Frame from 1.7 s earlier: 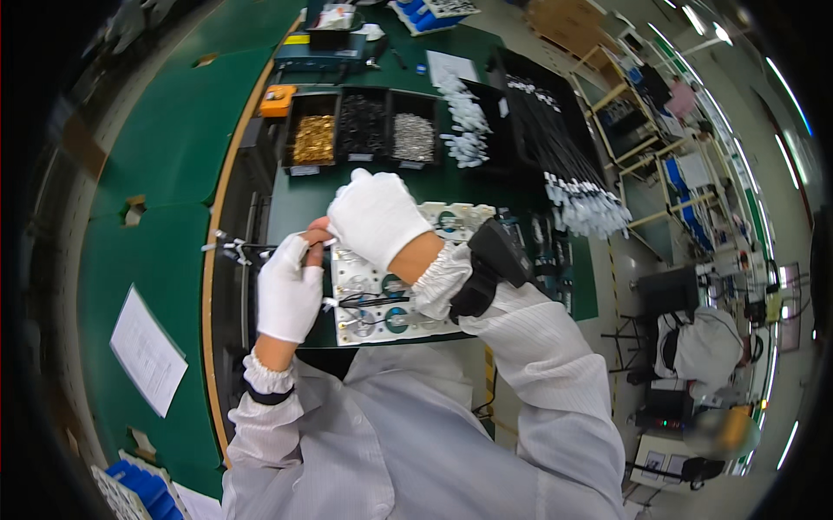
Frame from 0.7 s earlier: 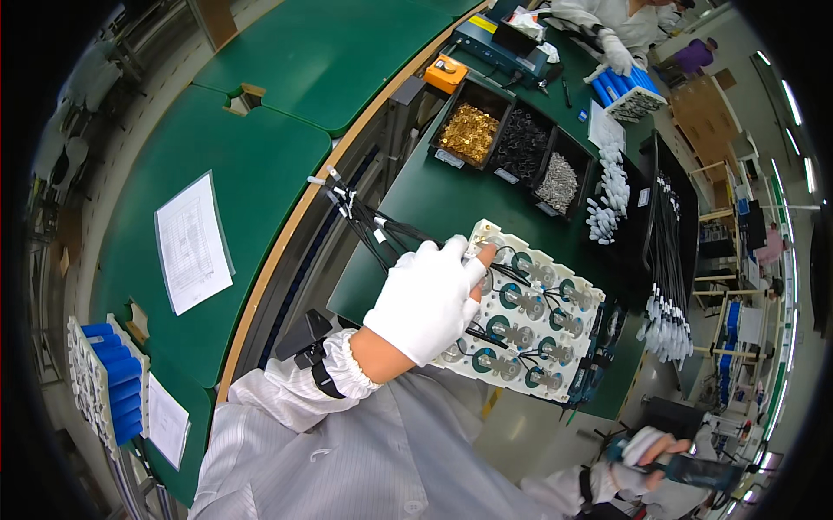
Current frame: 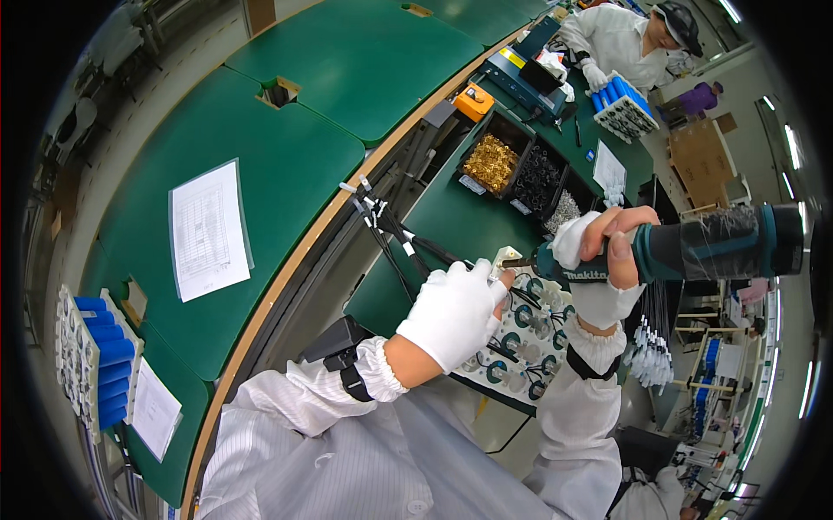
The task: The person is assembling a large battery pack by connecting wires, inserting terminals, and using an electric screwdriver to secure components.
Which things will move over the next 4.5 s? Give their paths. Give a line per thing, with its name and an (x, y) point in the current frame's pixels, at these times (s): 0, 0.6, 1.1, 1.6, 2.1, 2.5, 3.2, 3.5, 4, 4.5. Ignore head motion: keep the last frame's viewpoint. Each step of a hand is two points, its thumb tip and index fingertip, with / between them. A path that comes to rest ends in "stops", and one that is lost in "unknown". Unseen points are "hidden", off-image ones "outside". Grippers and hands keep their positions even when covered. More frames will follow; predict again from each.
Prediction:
teal electric screwdriver with metal socket bit: (664, 251) (663, 305) (654, 295) (642, 359) (640, 391) (616, 416) (634, 410) (618, 413) (695, 449) (591, 429)
left hand: (493, 307)/(506, 274) (503, 338)/(501, 295) (500, 346)/(498, 303) (470, 372)/(480, 333) (465, 398)/(473, 355) (465, 388)/(468, 358) (461, 381)/(469, 362) (464, 381)/(467, 360) (484, 348)/(484, 322) (532, 190)/(531, 178)
right hand: (615, 238)/(616, 226) (643, 311)/(641, 277) (615, 300)/(622, 270) (599, 377)/(611, 336) (622, 444)/(633, 385) (564, 453)/(583, 402) (592, 471)/(605, 416) (555, 459)/(572, 409) (692, 450)/(720, 423) (590, 418)/(596, 417)

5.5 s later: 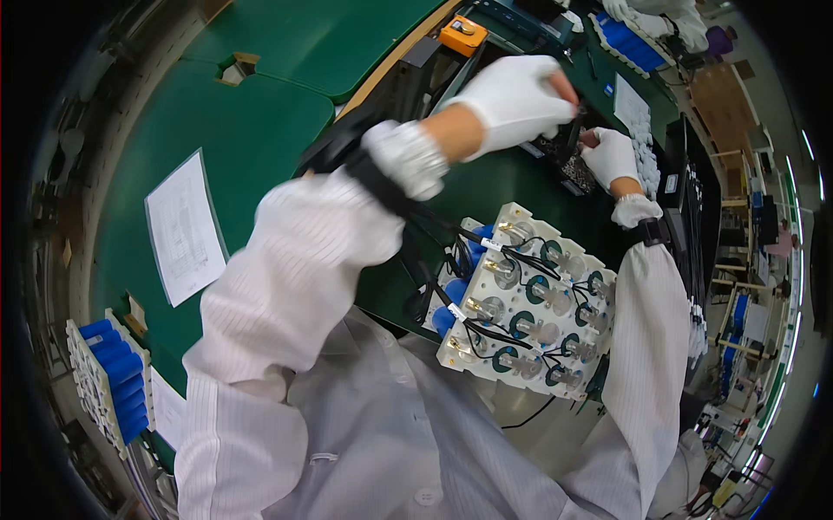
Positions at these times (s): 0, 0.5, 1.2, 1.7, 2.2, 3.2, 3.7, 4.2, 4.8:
teal electric screwdriver with green bit and tape band: (647, 352) (647, 352) (647, 352) (647, 352) (647, 352) (647, 352) (647, 352) (615, 338) (672, 457)
small black cable clamp: (577, 110) (462, 276) (491, 384) (503, 380) (515, 353) (490, 240) (489, 241) (493, 239) (498, 244)
left hand: (573, 115)/(569, 109) (459, 285)/(459, 272) (491, 393)/(492, 379) (490, 385)/(493, 381) (484, 378)/(523, 364) (473, 241)/(468, 227) (472, 236)/(474, 230) (481, 245)/(484, 230) (489, 250)/(484, 235)
right hand: (583, 143)/(583, 139) (582, 135)/(585, 134) (501, 393)/(513, 385) (502, 387)/(516, 382) (501, 376)/(523, 365) (503, 261)/(510, 250) (519, 282)/(530, 271) (599, 358)/(614, 358) (643, 480)/(646, 452)

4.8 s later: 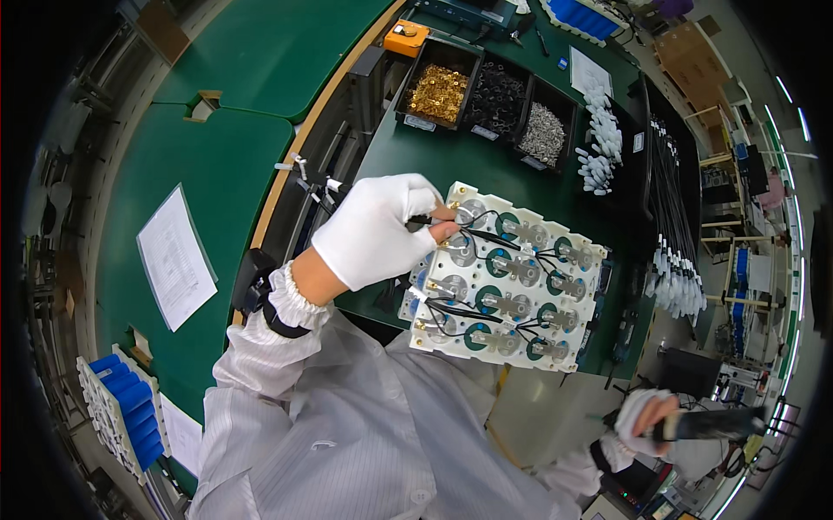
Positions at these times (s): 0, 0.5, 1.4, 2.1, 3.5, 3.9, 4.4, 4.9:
teal electric screwdriver with green bit and tape band: (683, 424) (638, 225) (567, 173) (631, 235) (610, 129) (624, 122) (659, 363) (610, 322)
left hand: (450, 232)/(442, 218) (443, 227)/(443, 220) (427, 224)/(450, 219) (469, 287)/(462, 239) (477, 271)/(462, 241) (448, 258)/(441, 231) (477, 112)/(478, 110) (482, 111)/(484, 111)
right hand: (655, 451)/(654, 422) (711, 308)/(596, 212) (573, 236)/(480, 191) (680, 306)/(551, 202) (602, 167)/(508, 148) (586, 181)/(485, 156) (625, 395)/(651, 368) (612, 313)/(624, 321)

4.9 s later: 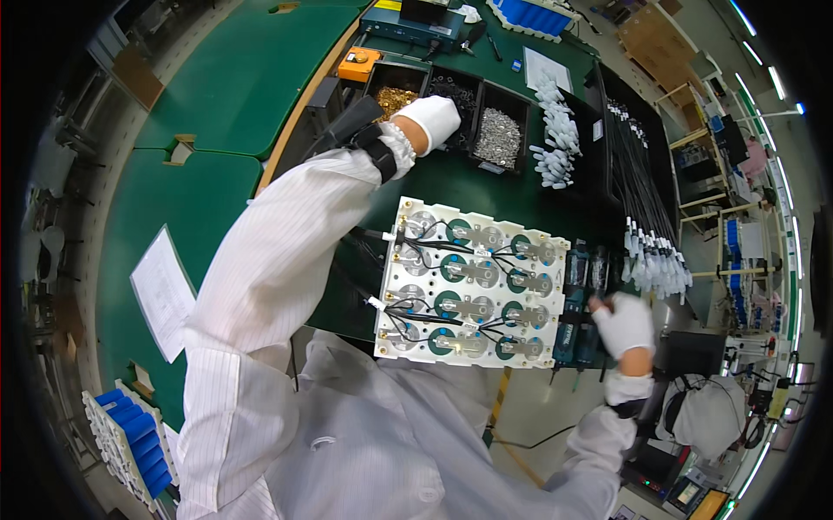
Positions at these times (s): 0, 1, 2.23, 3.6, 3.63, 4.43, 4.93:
small black cable clamp: hidden hidden (421, 378) (399, 367) (401, 366) (391, 308) (396, 322)
left hand: (433, 126)/(436, 126) (438, 155)/(443, 151) (418, 391)/(433, 361) (383, 384)/(396, 351) (383, 385)/(397, 352) (375, 315)/(380, 300) (377, 317)/(385, 311)
right hand: (593, 304)/(607, 309) (492, 141)/(491, 140) (428, 390)/(431, 382) (414, 383)/(401, 373) (412, 383)/(400, 374) (408, 324)/(407, 305) (405, 334)/(408, 312)

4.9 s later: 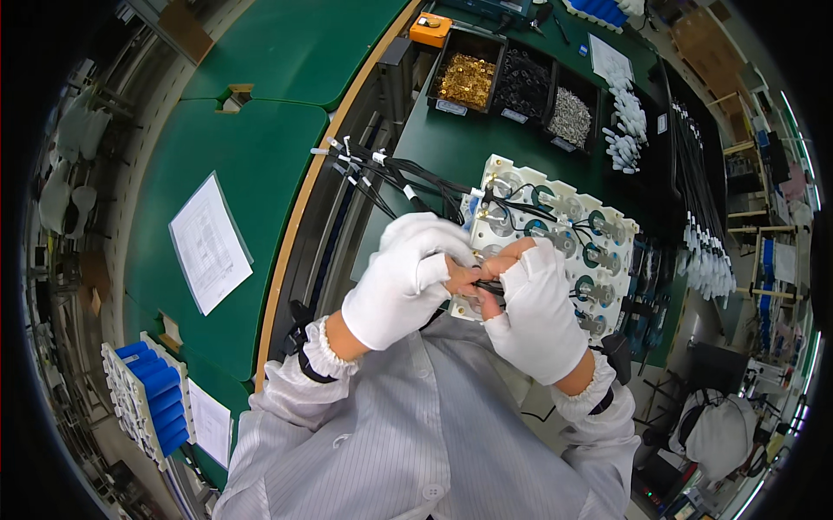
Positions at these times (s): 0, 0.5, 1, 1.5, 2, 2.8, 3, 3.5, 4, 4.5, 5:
teal electric screwdriver with green bit and tape band: (644, 299) (644, 299) (640, 300) (661, 376) (653, 339) (603, 348) (558, 304) (612, 353) (601, 353) (648, 363) (618, 342)
left hand: (455, 276)/(469, 269) (450, 272)/(457, 263) (453, 276)/(450, 265) (459, 282)/(465, 268) (445, 276)/(470, 269) (462, 273)/(479, 265) (456, 273)/(478, 263) (467, 274)/(483, 265) (458, 294)/(465, 286) (483, 329)/(482, 280) (480, 310)/(473, 294)
right hand: (484, 297)/(492, 273) (486, 288)/(498, 269) (641, 319)/(652, 319) (660, 389)/(655, 369) (684, 440)/(645, 343) (612, 470)/(561, 312) (599, 463)/(524, 257) (614, 462)/(576, 292) (584, 475)/(567, 300) (605, 465)/(591, 328) (571, 459)/(552, 294)

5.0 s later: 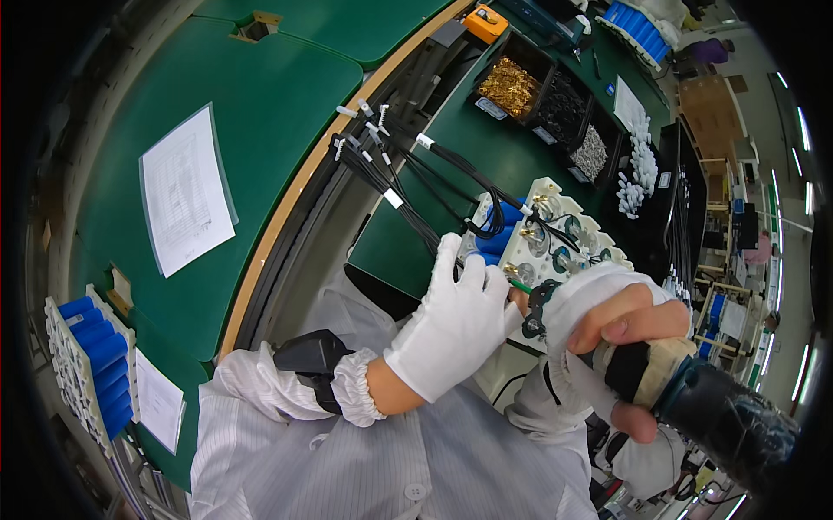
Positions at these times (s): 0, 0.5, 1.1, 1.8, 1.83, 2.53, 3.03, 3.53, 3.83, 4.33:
battery pack with blue cells, white frame and black wires: (553, 263) (553, 263) (523, 274) (492, 276) (494, 277) (534, 248) (544, 229) (528, 392) outside outside
teal electric screwdriver with green bit and tape band: (664, 377) (685, 368) (595, 363) (610, 333) stops
left hand: (492, 321)/(488, 304) (483, 353)/(502, 318) (416, 239)/(452, 191) (399, 298)/(398, 281) (401, 306)/(403, 294) (455, 321)/(452, 253) (483, 268)/(476, 234) (583, 351)/(546, 344) (543, 502)/(531, 490) outside
right hand: (622, 463)/(628, 335) (675, 459)/(698, 334) (596, 353)/(600, 359) (518, 352)/(515, 328) (517, 347)/(517, 324) (598, 282)/(587, 302) (573, 304)/(571, 291) (594, 403)/(560, 415) outside outside

